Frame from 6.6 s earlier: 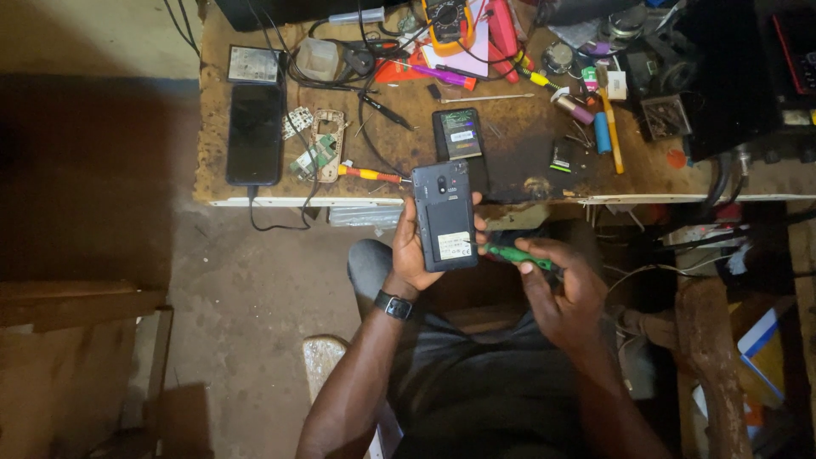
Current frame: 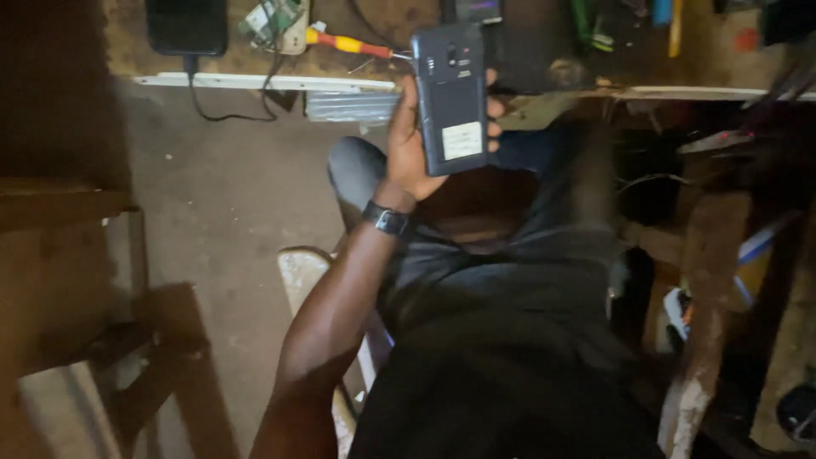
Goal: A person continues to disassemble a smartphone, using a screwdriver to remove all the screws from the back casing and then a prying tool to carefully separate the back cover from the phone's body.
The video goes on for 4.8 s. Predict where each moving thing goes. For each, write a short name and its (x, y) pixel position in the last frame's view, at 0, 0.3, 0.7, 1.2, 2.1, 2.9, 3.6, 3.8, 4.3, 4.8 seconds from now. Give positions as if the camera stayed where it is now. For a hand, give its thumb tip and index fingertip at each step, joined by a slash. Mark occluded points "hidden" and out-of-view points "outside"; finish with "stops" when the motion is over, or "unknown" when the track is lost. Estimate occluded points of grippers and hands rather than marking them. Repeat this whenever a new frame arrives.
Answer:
left hand: (401, 85)/(486, 80) (407, 92)/(495, 85) (392, 87)/(473, 74) (394, 92)/(463, 70) (403, 92)/(465, 71) (400, 91)/(462, 68) (399, 90)/(457, 70) stops

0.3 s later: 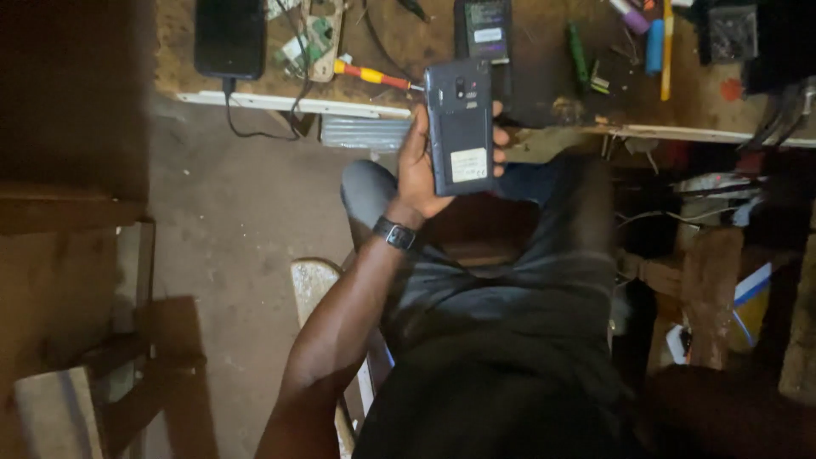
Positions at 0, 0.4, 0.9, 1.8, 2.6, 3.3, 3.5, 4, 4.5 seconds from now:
left hand: (417, 112)/(498, 108) (404, 107)/(478, 98) (405, 112)/(469, 94) (414, 112)/(471, 94) (410, 110)/(468, 92) (409, 110)/(463, 93) stops
right hand: (656, 338)/(702, 294) (547, 109)/(544, 104) (521, 42)/(522, 33) (521, 68)/(528, 59) (524, 67)/(531, 51) (527, 72)/(527, 64) (521, 77)/(526, 68) (524, 76)/(531, 61) (538, 64)/(533, 55)

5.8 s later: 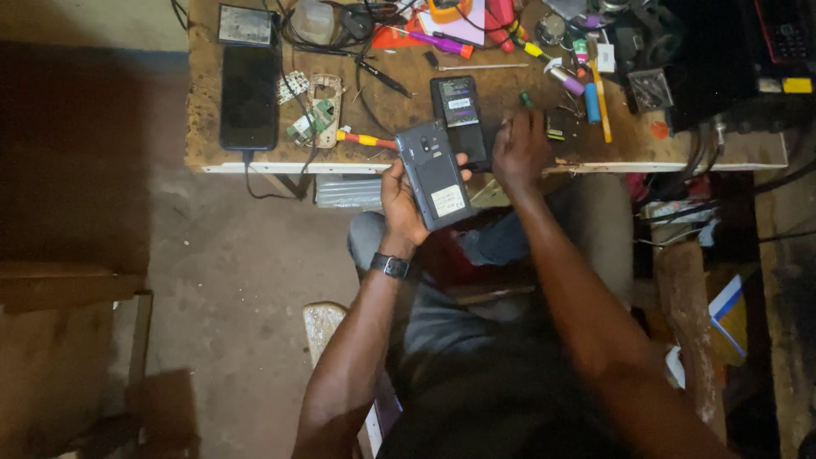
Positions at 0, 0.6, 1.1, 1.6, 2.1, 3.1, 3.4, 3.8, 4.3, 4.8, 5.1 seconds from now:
dark gray smartphone with white label: (433, 175) (436, 177) (434, 180) (430, 174) (436, 176) (478, 204) (481, 209) stops
left hand: (398, 161)/(442, 146) (403, 163)/(447, 148) (401, 167)/(442, 148) (393, 163)/(439, 143) (393, 157)/(449, 143) (490, 204)/(482, 184) (491, 207)/(484, 186) (490, 215)/(482, 193) (498, 213)/(490, 198) (495, 212)/(488, 198) (492, 214)/(487, 199)
right hand: (507, 121)/(509, 123) (512, 126)/(512, 120) (510, 126)/(514, 123) (510, 124)/(517, 126) (506, 123)/(513, 124) (530, 161)/(519, 159) (530, 160)/(517, 144) (519, 173)/(516, 161) (522, 179)/(518, 172) (527, 174)/(519, 169) (530, 175)/(516, 175)

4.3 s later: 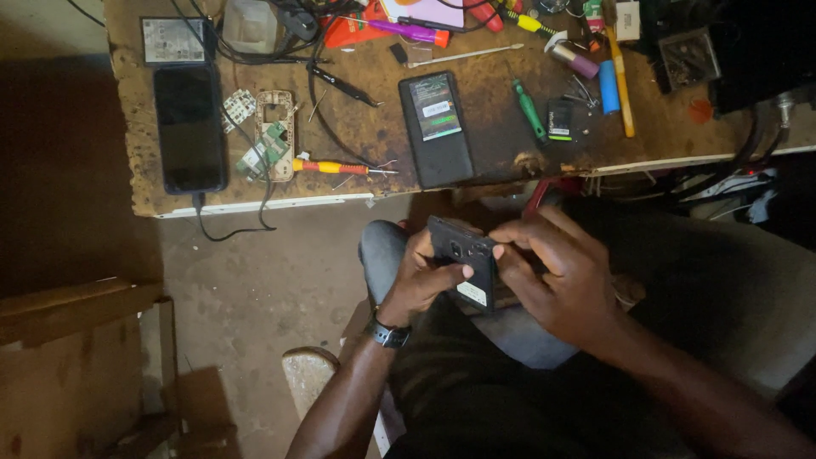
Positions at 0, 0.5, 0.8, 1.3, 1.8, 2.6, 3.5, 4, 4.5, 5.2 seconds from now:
left hand: (478, 268)/(469, 246) (476, 263)/(467, 245) (474, 262)/(467, 242) (480, 264)/(474, 245) (480, 266)/(473, 244) (477, 266)/(476, 232) (475, 265)/(479, 236) (476, 266)/(482, 237) (474, 260)/(475, 232) (474, 258)/(469, 229)
right hand: (498, 245)/(491, 236) (502, 240)/(492, 234) (508, 237)/(491, 237) (523, 242)/(503, 242) (520, 244)/(499, 245) (524, 248)/(516, 255) (519, 238)/(504, 235) (510, 249)/(494, 246) (518, 245)/(502, 239) (514, 241)/(498, 240)

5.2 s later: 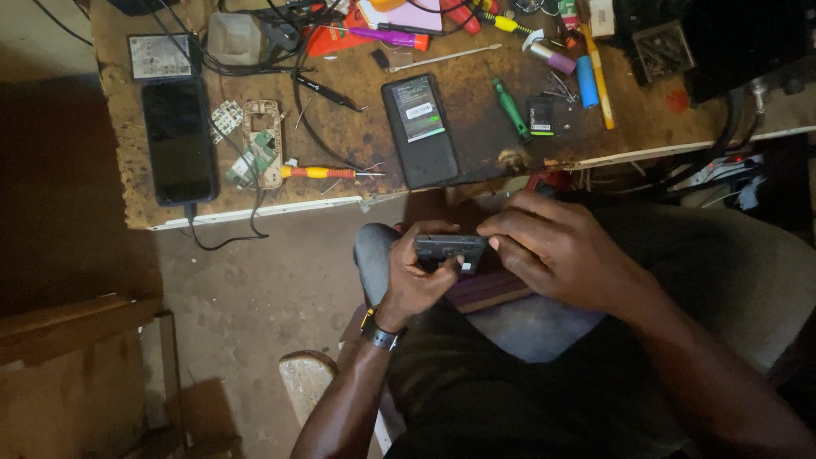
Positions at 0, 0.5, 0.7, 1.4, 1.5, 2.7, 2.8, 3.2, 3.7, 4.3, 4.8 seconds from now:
dark gray smartphone with white label: (451, 252) (452, 256) (443, 254) (440, 265) (439, 265) (440, 252) stops
small metal prying tool: (483, 236) (478, 237) (481, 224) (457, 247) (456, 247) (465, 239) (466, 239) (463, 241) (471, 233) (456, 247) (459, 249)
left hand: (460, 255)/(453, 226) (463, 259)/(455, 229) (453, 252)/(445, 220) (442, 260)/(446, 215) (442, 260)/(447, 214) (454, 251)/(438, 223) (454, 250)/(438, 223) (452, 248)/(439, 225) (447, 247)/(436, 210) stops
right hand: (493, 234)/(479, 235) (491, 232)/(472, 235) (491, 224)/(480, 215) (463, 252)/(458, 237) (463, 251)/(457, 236) (476, 245)/(463, 243) (477, 241)/(466, 244) (471, 242)/(464, 246) (479, 237)/(469, 233) (468, 254)/(454, 244) (469, 254)/(456, 245)

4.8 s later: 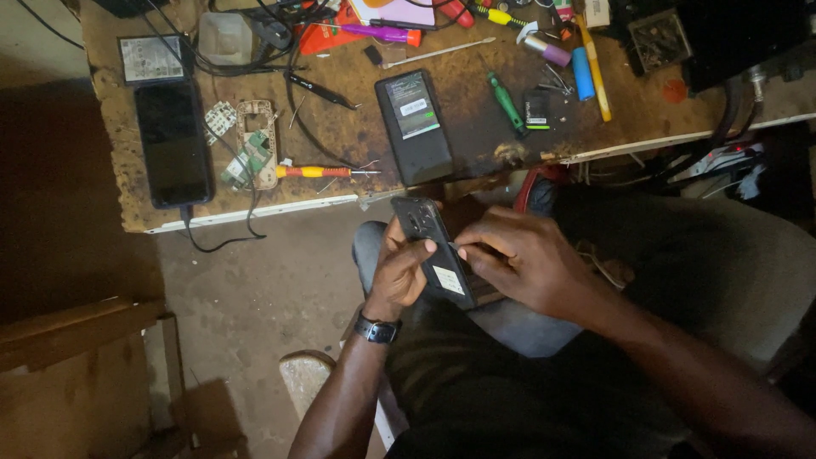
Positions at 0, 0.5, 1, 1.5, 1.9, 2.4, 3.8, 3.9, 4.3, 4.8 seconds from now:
dark gray smartphone with white label: (433, 251) (432, 249) (435, 251) (431, 247) (432, 248) (430, 250) (408, 240) stops
small metal prying tool: (454, 246) (455, 246) (458, 252) (456, 254) (459, 257) (454, 260) (444, 266) stops
left hand: (439, 242)/(430, 208) (440, 244)/(429, 210) (444, 244)/(432, 208) (434, 240)/(424, 208) (438, 242)/(427, 211) (438, 244)/(426, 207) (402, 233)/(398, 197) (402, 235)/(394, 199) stops
right hand: (464, 251)/(451, 242) (468, 250)/(455, 251) (465, 251)/(468, 263) (464, 256)/(459, 255) (462, 258)/(464, 262) (460, 259)/(466, 271) (457, 269)/(443, 267) (456, 275)/(443, 274) (455, 272)/(447, 275) (447, 271)/(447, 274)

